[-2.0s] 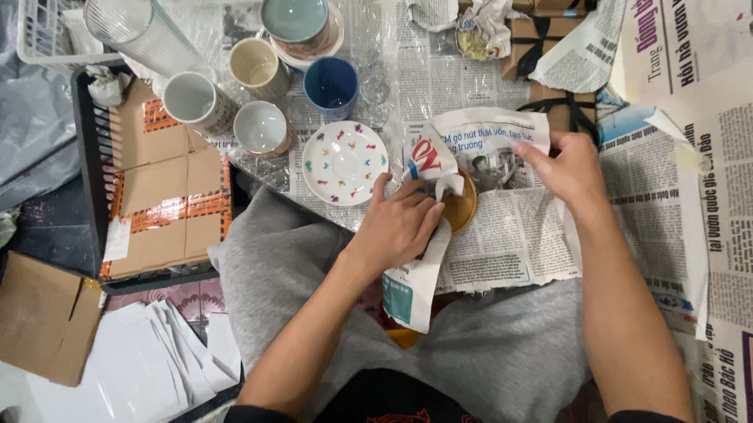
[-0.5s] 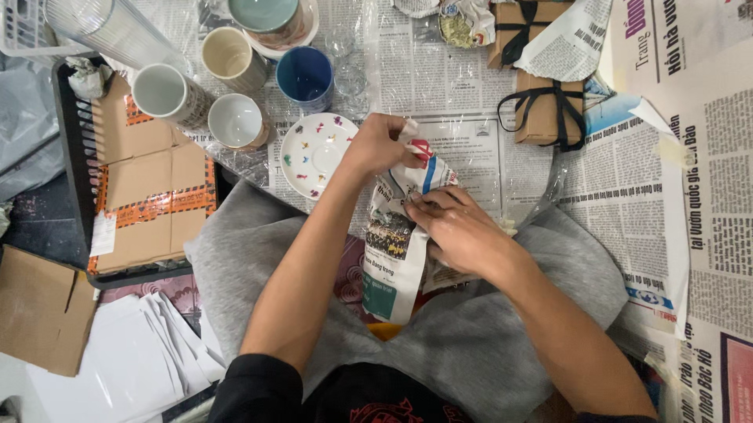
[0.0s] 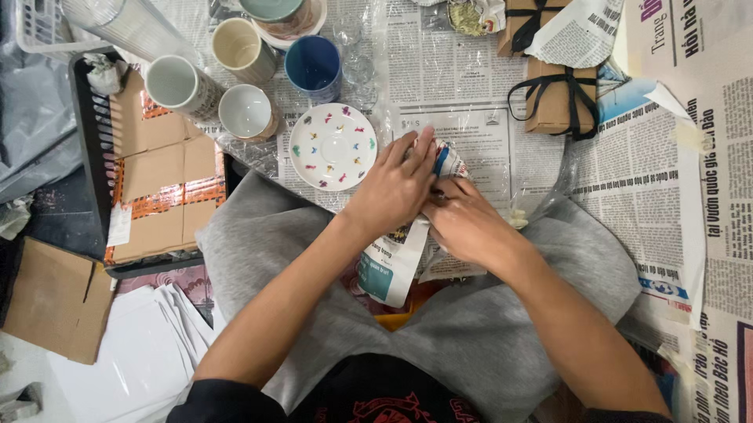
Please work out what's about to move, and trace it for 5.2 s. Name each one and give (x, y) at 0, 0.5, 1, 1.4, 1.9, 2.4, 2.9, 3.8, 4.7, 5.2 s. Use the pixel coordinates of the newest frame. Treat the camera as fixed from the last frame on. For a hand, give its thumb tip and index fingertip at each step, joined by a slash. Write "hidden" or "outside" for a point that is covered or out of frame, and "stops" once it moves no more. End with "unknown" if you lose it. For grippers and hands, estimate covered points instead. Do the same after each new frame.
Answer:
newspaper sheet with red, blue and teal print: (406, 229) (407, 217) (418, 211) (420, 213) (432, 250) (425, 229) (429, 230) (447, 190) (433, 162) (427, 163)
left hand: (424, 178)/(427, 146) (420, 149)/(423, 139) (408, 150)/(420, 124) (408, 178)/(427, 146) (409, 185)/(428, 192) (414, 194)/(425, 185) (423, 197)/(438, 184) (435, 213)/(418, 125) (413, 185)/(402, 168) (401, 198)/(384, 116)
right hand: (437, 229)/(423, 206) (431, 239)/(412, 194) (438, 200)/(430, 172) (429, 202)/(430, 190) (497, 240)/(510, 214) (427, 264)/(418, 242) (438, 257)/(440, 243) (466, 183)/(472, 158) (451, 185)/(474, 128) (433, 203)/(412, 178)

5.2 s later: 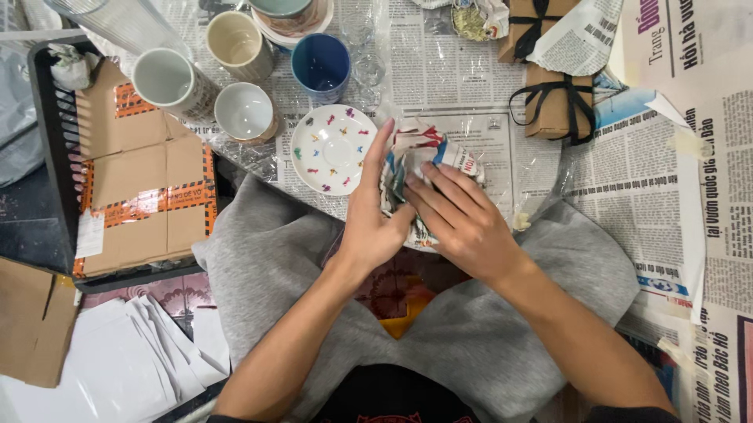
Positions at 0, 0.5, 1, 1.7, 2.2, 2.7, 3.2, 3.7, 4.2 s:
newspaper sheet with red, blue and teal print: (429, 170) (431, 227) (424, 253) (423, 160) (410, 66) outside hidden hidden hidden
flattened cardboard with orange tape: (144, 182) (144, 182) (144, 182) (144, 182) (144, 182) (144, 182) (144, 182) (144, 182) (131, 228)
left hand: (404, 207)/(388, 123) (385, 184)/(406, 189) (397, 200)/(388, 235) (366, 156)/(374, 130) (366, 155)/(347, 113) (383, 148)/(388, 133) (394, 193)/(395, 178) (173, 316)/(164, 312) (173, 305)/(149, 296)
right hand: (434, 210)/(414, 185) (430, 257)/(439, 232) (417, 298)/(427, 258) (432, 205)/(444, 213) (434, 112)/(426, 105) outside (419, 14)/outside (283, 264)/(293, 250) (184, 274)/(133, 268)

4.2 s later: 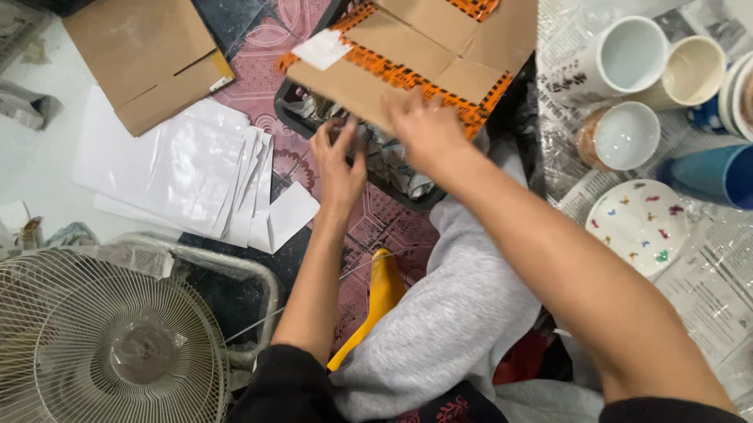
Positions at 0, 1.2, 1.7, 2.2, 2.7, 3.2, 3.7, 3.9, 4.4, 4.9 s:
flattened cardboard with orange tape: (418, 53) (453, 32) (454, 23) (455, 25) (440, 23) (430, 22) (425, 42) stops
large crumpled newspaper sheet with blue headline: hidden (341, 86) (338, 76) (347, 71) (336, 74) (302, 87) (711, 199) outside outside outside
left hand: (358, 146)/(355, 119) (392, 113)/(390, 82) (377, 98)/(375, 81) (350, 99)/(315, 53) (340, 121)/(325, 85) (306, 112)/(279, 97) (591, 262)/(632, 220) outside outside outside
right hand: (414, 139)/(388, 88) (465, 103)/(435, 54) (466, 89)/(441, 46) (467, 95)/(448, 50) (464, 96)/(446, 52) (445, 111)/(440, 61) (647, 313)/(683, 226) outside outside outside

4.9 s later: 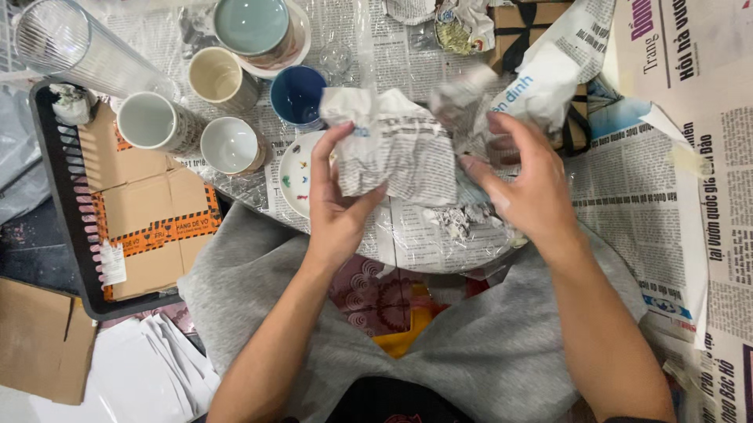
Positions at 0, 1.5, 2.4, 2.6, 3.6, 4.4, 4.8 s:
large crumpled newspaper sheet with blue headline: (512, 129) (424, 168) (466, 187) (460, 194) (422, 198) (436, 200) (459, 195)
torn newspaper scrap with blue lettering: (394, 147) (419, 80) stops
small crumpled pale blue newspaper scrap: (465, 100) (472, 56) stops
small clear glass: hidden hidden (363, 99) (363, 99) (363, 99) (427, 179) (419, 183)
left hand: (383, 188)/(346, 128) (391, 194)/(389, 175) (401, 209)/(371, 168) (421, 225)/(389, 172) (402, 220)/(357, 160) (390, 224)/(370, 164) (392, 215)/(360, 158)
right hand: (463, 161)/(492, 114) (510, 209)/(503, 174) (485, 182)/(492, 149) (461, 124)/(477, 86) (368, 122)/(368, 81) (417, 176)/(416, 140) (398, 192)/(410, 160)

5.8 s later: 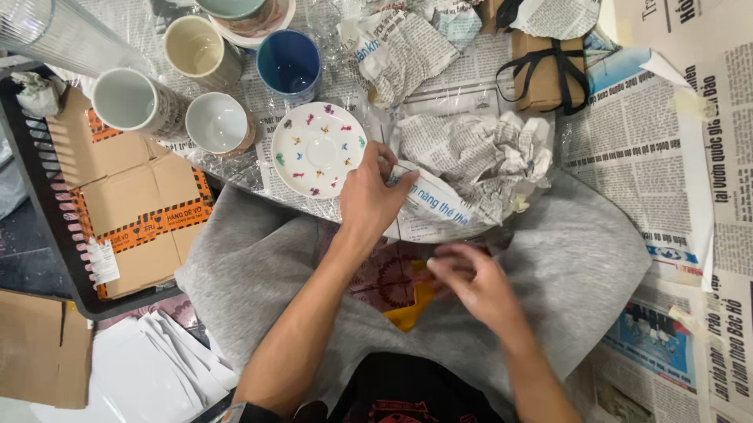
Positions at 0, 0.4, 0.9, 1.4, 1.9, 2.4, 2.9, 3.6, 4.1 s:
large crumpled newspaper sheet with blue headline: (471, 170) (461, 162) (456, 162) (457, 157) (462, 158) (461, 162) (452, 174) (413, 138) (413, 165)
left hand: (416, 176)/(389, 165) (413, 182)/(397, 181) (419, 200)/(416, 171) (423, 191)/(409, 154) (421, 187)/(401, 148) (424, 189)/(394, 145) (441, 204)/(435, 185) (396, 180)/(392, 144) (406, 206)/(400, 166)
right hand: (432, 265)/(432, 254) (436, 230)/(433, 200) (439, 219)/(450, 194) (440, 209)/(448, 185) (440, 210)/(447, 182) (447, 216)/(455, 183) (437, 231)/(438, 198) (438, 214)/(447, 143) (438, 191)/(432, 162)

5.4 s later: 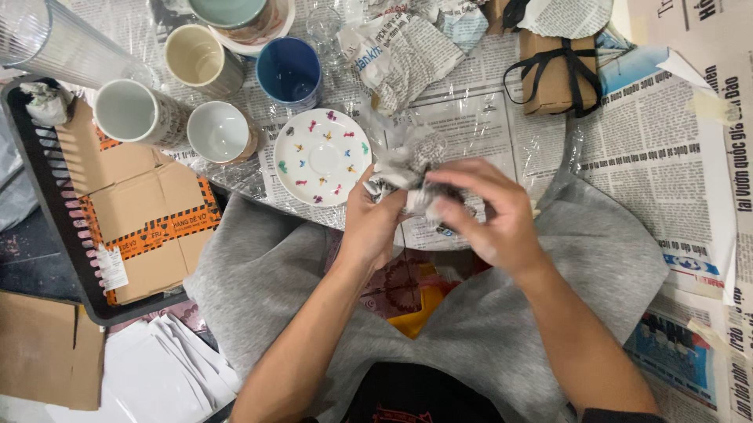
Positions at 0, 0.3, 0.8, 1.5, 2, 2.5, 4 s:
large crumpled newspaper sheet with blue headline: (418, 182) (428, 191) (427, 198) (462, 189) (478, 205) (501, 189) (429, 177)
left hand: (409, 191)/(402, 156) (408, 185)/(407, 164) (406, 195)/(413, 161) (430, 184)/(421, 173) (469, 267)/(475, 226) (453, 230)/(456, 206) (434, 206)/(438, 187)
right hand: (437, 208)/(431, 184) (423, 231)/(424, 206) (415, 229)/(429, 165) (445, 186)/(451, 164) (456, 196)/(455, 176) (472, 177)/(493, 159) (403, 176)/(429, 154)

